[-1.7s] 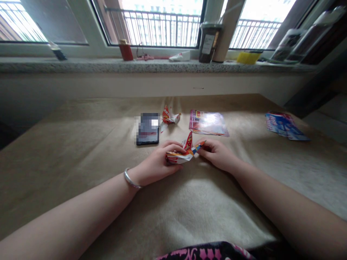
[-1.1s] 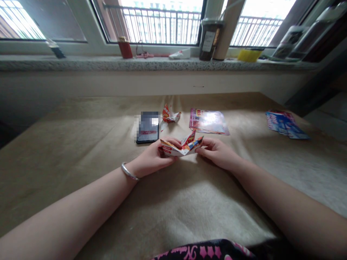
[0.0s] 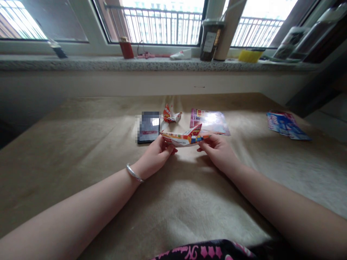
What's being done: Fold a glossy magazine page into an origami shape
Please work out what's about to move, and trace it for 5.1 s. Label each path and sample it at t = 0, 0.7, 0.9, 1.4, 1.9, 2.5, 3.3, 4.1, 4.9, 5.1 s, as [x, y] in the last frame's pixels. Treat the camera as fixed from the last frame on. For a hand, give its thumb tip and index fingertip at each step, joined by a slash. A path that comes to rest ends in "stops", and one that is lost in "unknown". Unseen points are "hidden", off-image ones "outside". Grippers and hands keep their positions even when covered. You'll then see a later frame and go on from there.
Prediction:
left hand: [176, 146]/[175, 140] [175, 143]/[176, 137] [176, 144]/[180, 136] [174, 140]/[174, 135] [176, 142]/[174, 138] [179, 144]/[177, 140] [177, 141]/[175, 142] [178, 143]/[178, 139] [179, 149]/[181, 141] [182, 152]/[183, 145]

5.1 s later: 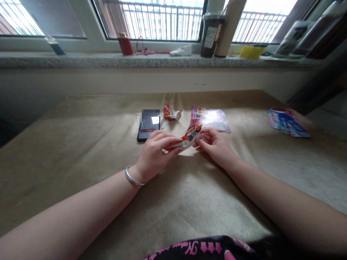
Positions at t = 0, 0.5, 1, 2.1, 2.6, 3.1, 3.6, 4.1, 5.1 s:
folded colorful magazine page origami: [186, 139] [187, 140] [188, 141] [186, 140] [187, 145] [187, 135] [190, 138] [188, 145] [190, 150]
left hand: [182, 149]/[183, 142] [180, 150]/[182, 142] [182, 149]/[181, 146] [179, 146]/[180, 148] [183, 153]/[183, 148] [179, 149]/[174, 132] [181, 154]/[180, 130] [183, 163]/[191, 148] [177, 154]/[188, 151]
right hand: [194, 140]/[197, 135] [195, 142]/[192, 143] [193, 145]/[190, 146] [194, 147]/[192, 149] [199, 148]/[192, 150] [198, 139]/[198, 142] [199, 139]/[196, 138] [197, 141]/[193, 140] [198, 147]/[198, 140]

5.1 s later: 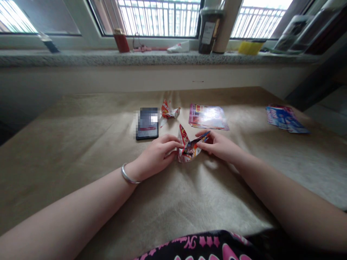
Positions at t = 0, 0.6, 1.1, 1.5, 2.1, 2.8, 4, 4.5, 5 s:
folded colorful magazine page origami: [188, 147] [189, 144] [186, 148] [184, 152] [182, 155] [182, 156] [181, 149] [184, 147] [185, 144]
left hand: [175, 152]/[186, 149] [177, 148]/[183, 143] [176, 151]/[182, 144] [174, 153]/[181, 150] [174, 159]/[177, 159] [167, 155]/[175, 159] [166, 152]/[173, 150] [179, 156]/[178, 151] [179, 153]/[179, 148]
right hand: [196, 145]/[196, 137] [197, 140]/[197, 129] [195, 145]/[195, 138] [198, 148]/[194, 151] [197, 150]/[194, 151] [197, 152]/[193, 155] [194, 149]/[190, 141] [193, 148]/[192, 136] [195, 143]/[199, 129]

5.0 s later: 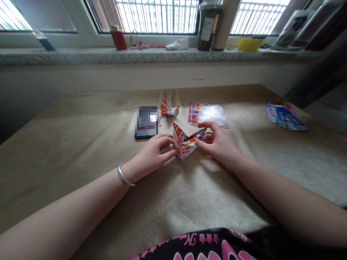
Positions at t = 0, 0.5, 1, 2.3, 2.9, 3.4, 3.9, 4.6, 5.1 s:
folded colorful magazine page origami: [185, 142] [185, 144] [185, 146] [184, 140] [182, 133] [183, 133] [183, 134] [182, 135] [182, 130]
left hand: [179, 152]/[179, 147] [177, 152]/[183, 149] [181, 155]/[180, 156] [179, 144]/[177, 150] [173, 135]/[175, 137] [172, 135]/[174, 139] [175, 139]/[176, 132] [177, 139]/[173, 140] [171, 136]/[167, 138]
right hand: [195, 142]/[199, 127] [194, 149]/[188, 137] [192, 154]/[186, 144] [188, 144]/[194, 149] [196, 133]/[193, 137] [195, 132]/[198, 138] [192, 138]/[191, 139] [191, 139]/[191, 139] [194, 138]/[196, 137]

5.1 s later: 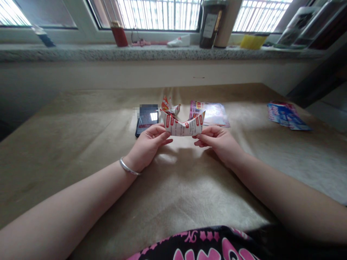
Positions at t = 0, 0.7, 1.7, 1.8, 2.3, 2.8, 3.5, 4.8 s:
folded colorful magazine page origami: [183, 128] [185, 133] [183, 129] [183, 129] [182, 130] [182, 132] [184, 135] [183, 140]
left hand: [172, 134]/[168, 136] [176, 136]/[173, 139] [173, 132]/[166, 136] [174, 133]/[166, 134] [178, 137]/[176, 132] [176, 136]/[177, 133] [182, 142]/[183, 136] [183, 147]/[183, 148]
right hand: [195, 136]/[197, 136] [196, 135]/[197, 137] [194, 134]/[200, 135] [194, 134]/[201, 134] [192, 136]/[195, 136] [192, 135]/[192, 137] [189, 139]/[189, 139] [185, 147]/[184, 142]

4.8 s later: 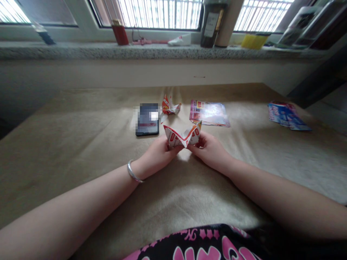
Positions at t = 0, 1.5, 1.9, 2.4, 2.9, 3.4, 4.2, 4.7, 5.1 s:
folded colorful magazine page origami: [184, 139] [183, 143] [184, 143] [185, 145] [185, 147] [186, 148] [186, 149] [185, 148] [184, 143]
left hand: [184, 146]/[184, 147] [181, 143]/[182, 141] [181, 144]/[184, 142] [182, 146]/[185, 146] [182, 148]/[186, 149] [183, 149]/[186, 149] [182, 150]/[186, 151] [182, 150]/[185, 149] [179, 149]/[184, 147]
right hand: [185, 146]/[185, 141] [189, 143]/[191, 142] [190, 144]/[190, 142] [189, 147]/[187, 146] [190, 150]/[187, 150] [191, 152]/[189, 151] [191, 151]/[188, 153] [189, 151]/[188, 150] [186, 148]/[184, 146]

